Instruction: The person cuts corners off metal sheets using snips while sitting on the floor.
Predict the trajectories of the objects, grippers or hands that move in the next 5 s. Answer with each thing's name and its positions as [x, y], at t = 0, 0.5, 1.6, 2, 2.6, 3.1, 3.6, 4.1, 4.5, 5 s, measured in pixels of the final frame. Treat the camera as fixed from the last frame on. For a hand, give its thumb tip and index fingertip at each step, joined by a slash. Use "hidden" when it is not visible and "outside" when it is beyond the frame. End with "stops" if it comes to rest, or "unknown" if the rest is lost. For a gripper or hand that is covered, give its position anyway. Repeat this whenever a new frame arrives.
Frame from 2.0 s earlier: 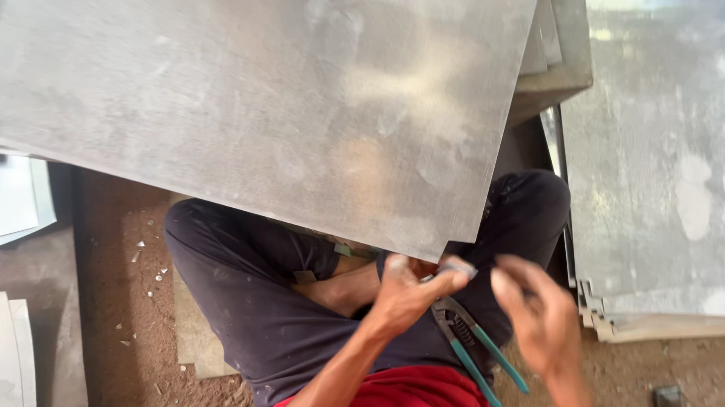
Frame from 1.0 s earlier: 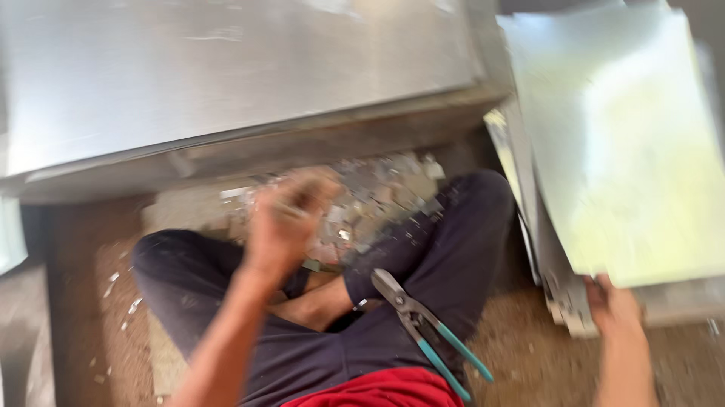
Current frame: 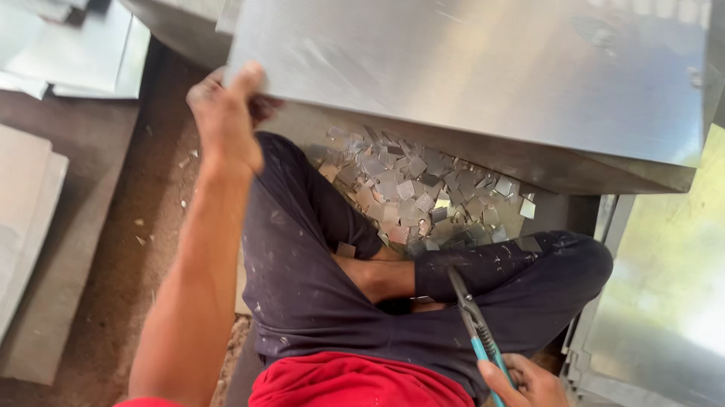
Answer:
tin snips with teal handles: [477, 326] [417, 337] [500, 403] [426, 369] [376, 262] [306, 181] [332, 200] [514, 297] [543, 266] [539, 278]
metal sheet with a row of white spots: [476, 57] [509, 60] [509, 60] [509, 60] [482, 77] [467, 101] [477, 107] [358, 127] [370, 141] [355, 133]
left hand: [261, 78]/[257, 84] [345, 234]/[361, 236] [459, 340]/[465, 369] [414, 271]/[441, 266] [346, 209]/[351, 205] [344, 203]/[351, 199] [351, 129]/[352, 160] [473, 242]/[475, 247] [485, 244]/[489, 240] [477, 236]/[475, 235]
right hand: [488, 366]/[494, 372] [441, 373]/[434, 379] [483, 332]/[474, 319] [435, 362]/[422, 347] [434, 339]/[410, 318] [400, 334]/[382, 285] [402, 316]/[399, 312] [468, 392]/[457, 350] [465, 361]/[455, 327] [507, 362]/[511, 353]

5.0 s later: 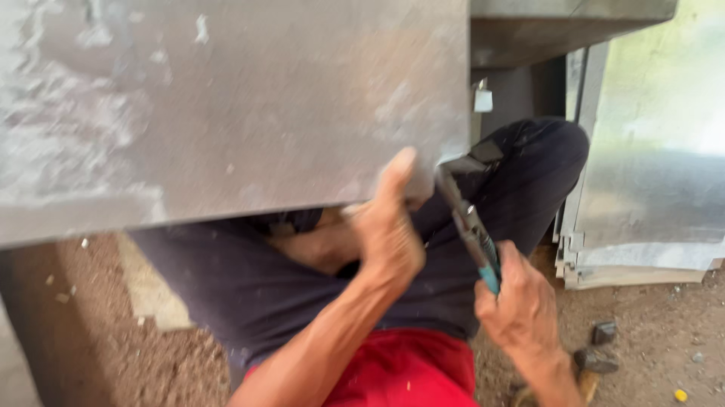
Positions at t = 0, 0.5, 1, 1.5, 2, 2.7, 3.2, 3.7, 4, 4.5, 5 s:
tin snips with teal handles: [473, 232] [470, 242] [405, 260] [361, 240] [372, 239] [470, 258] [466, 253] [477, 260] [469, 256] [472, 266] [354, 237]
metal sheet with a row of white spots: [227, 90] [194, 82] [347, 24] [317, 42] [338, 48] [353, 52] [368, 53] [302, 52] [274, 66] [393, 39] [337, 22]
left hand: [410, 171]/[410, 169] [255, 188]/[251, 181] [269, 190]/[279, 182] [276, 190]/[284, 185] [242, 115]/[255, 162] [474, 182]/[472, 176] [470, 184]/[469, 175] [488, 178]/[454, 161] [399, 206]/[397, 209] [311, 149]/[317, 171] [252, 168]/[257, 161]
right hand: [488, 282]/[490, 270] [472, 291]/[469, 284] [416, 323]/[392, 291] [378, 309]/[354, 272] [389, 296]/[389, 296] [451, 320]/[433, 277] [448, 315]/[433, 280] [483, 310]/[484, 301] [464, 315]/[462, 308] [463, 321]/[450, 313] [362, 315]/[339, 272]

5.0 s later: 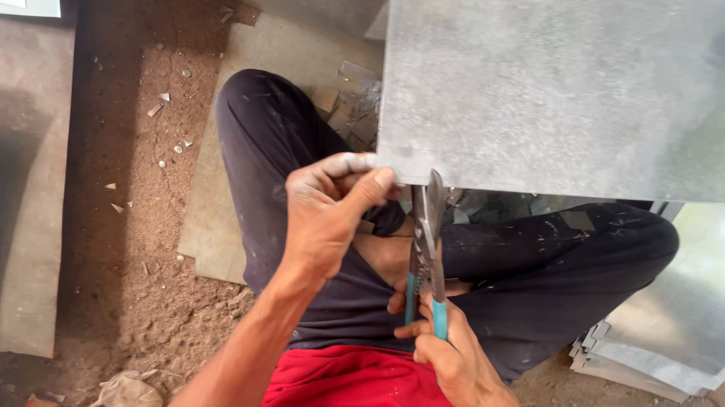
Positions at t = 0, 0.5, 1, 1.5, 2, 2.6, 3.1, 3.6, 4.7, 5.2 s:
tin snips with teal handles: [427, 262] [428, 250] [457, 312] [498, 298] [499, 293] [495, 293] [446, 295] [430, 278] [493, 329] [507, 316]
metal sheet with a row of white spots: [561, 85] [525, 51] [523, 114] [468, 108] [490, 114] [423, 90] [583, 130] [548, 118] [536, 123] [593, 146]
left hand: [385, 174]/[387, 168] [389, 151]/[388, 153] [395, 171]/[390, 219] [525, 220]/[520, 213] [520, 227]/[515, 217] [400, 212]/[396, 204] [398, 201]/[403, 204] [393, 209]/[395, 201] [530, 253]/[528, 250] [543, 258]/[543, 250]
right hand: [423, 341]/[397, 289] [418, 313]/[407, 309] [477, 378]/[451, 353] [471, 354]/[457, 303] [479, 333]/[472, 323] [484, 347]/[478, 342] [447, 367]/[424, 339] [431, 353]/[406, 304] [469, 385]/[453, 338] [487, 370]/[473, 349]

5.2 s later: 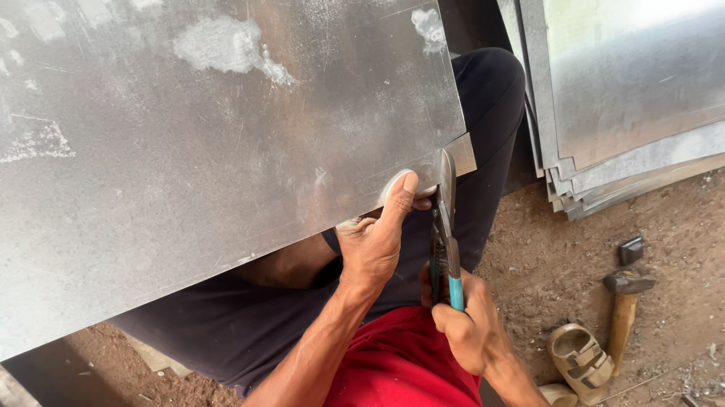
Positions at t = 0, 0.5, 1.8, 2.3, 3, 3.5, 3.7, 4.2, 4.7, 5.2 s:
tin snips with teal handles: [446, 243] [443, 259] [406, 293] [406, 293] [388, 271] [400, 250] [376, 263] [110, 302] [117, 284] [155, 309]
metal sheet with a row of white spots: [215, 119] [76, 114] outside [605, 56] stops
metal sheet with large white patches: hidden hidden outside outside outside outside outside [21, 29] outside [75, 69]
left hand: [410, 185]/[412, 174] [389, 179]/[362, 172] outside [134, 140]/[94, 101] outside outside [81, 194]/[57, 195] [144, 224]/[151, 214] [133, 236]/[135, 228] [143, 212]/[191, 218]
right hand: [440, 309]/[427, 293] [459, 302]/[466, 269] [609, 159]/[609, 150] [479, 248]/[499, 237] [459, 281]/[479, 238] [481, 257]/[473, 228] [451, 256]/[439, 242] [349, 288]/[319, 257] [344, 280]/[338, 266] [403, 305]/[374, 285]

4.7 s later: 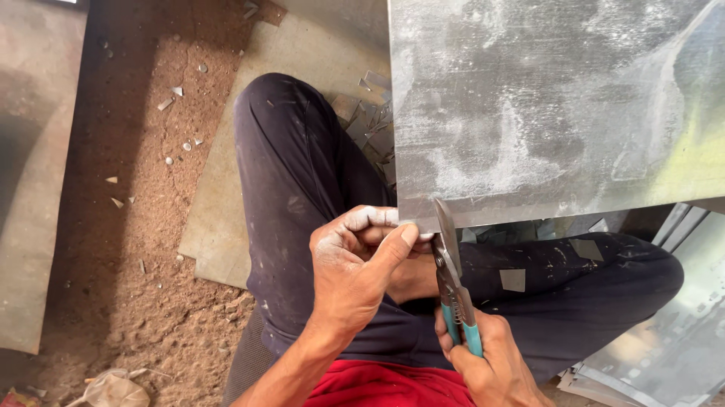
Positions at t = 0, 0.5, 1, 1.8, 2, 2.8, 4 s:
tin snips with teal handles: [454, 292] [563, 369] [673, 397] [623, 379] [654, 380] [571, 347] [646, 399]
metal sheet with large white patches: [566, 90] [548, 119] [543, 166] [474, 127] [510, 147] [673, 180] [535, 147]
left hand: [408, 228]/[409, 220] [422, 212]/[433, 237] [576, 295]/[569, 291] [599, 270]/[572, 277] [631, 309]/[591, 284] [487, 243]/[485, 235] [532, 268]/[518, 273]
right hand: [454, 349]/[447, 330] outside/[480, 371] outside/[494, 351] [516, 390]/[511, 378] [525, 388]/[522, 377] [493, 388]/[462, 340] outside/[505, 380]

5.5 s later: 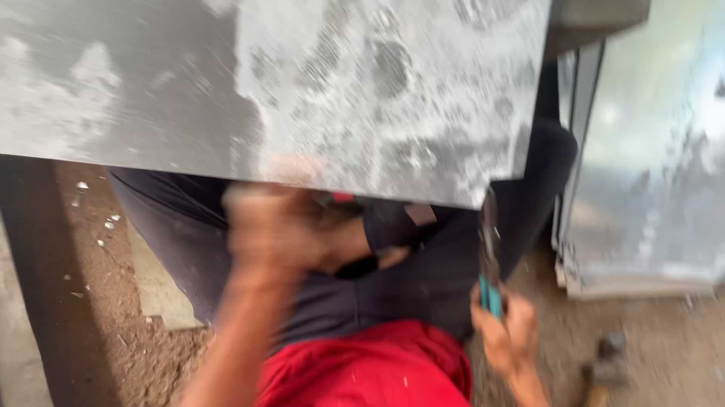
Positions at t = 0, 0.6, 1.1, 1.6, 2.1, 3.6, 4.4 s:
tin snips with teal handles: [488, 258] [458, 265] [394, 249] [400, 250] [477, 293] [496, 279] [390, 259]
metal sheet with large white patches: [283, 79] [427, 32] [376, 65] [391, 77] [290, 105] [278, 94] [415, 83]
left hand: [335, 189]/[314, 164] [369, 157]/[381, 172] [312, 207]/[317, 199] [295, 127]/[304, 169] [436, 210]/[441, 207] [41, 177]/[82, 145] [329, 204]/[332, 200]
right hand: [478, 308]/[477, 307] [457, 318]/[443, 305] [410, 314]/[379, 274] [412, 298]/[414, 298] [459, 358]/[442, 310] [477, 329]/[467, 324] [394, 326]/[379, 281]

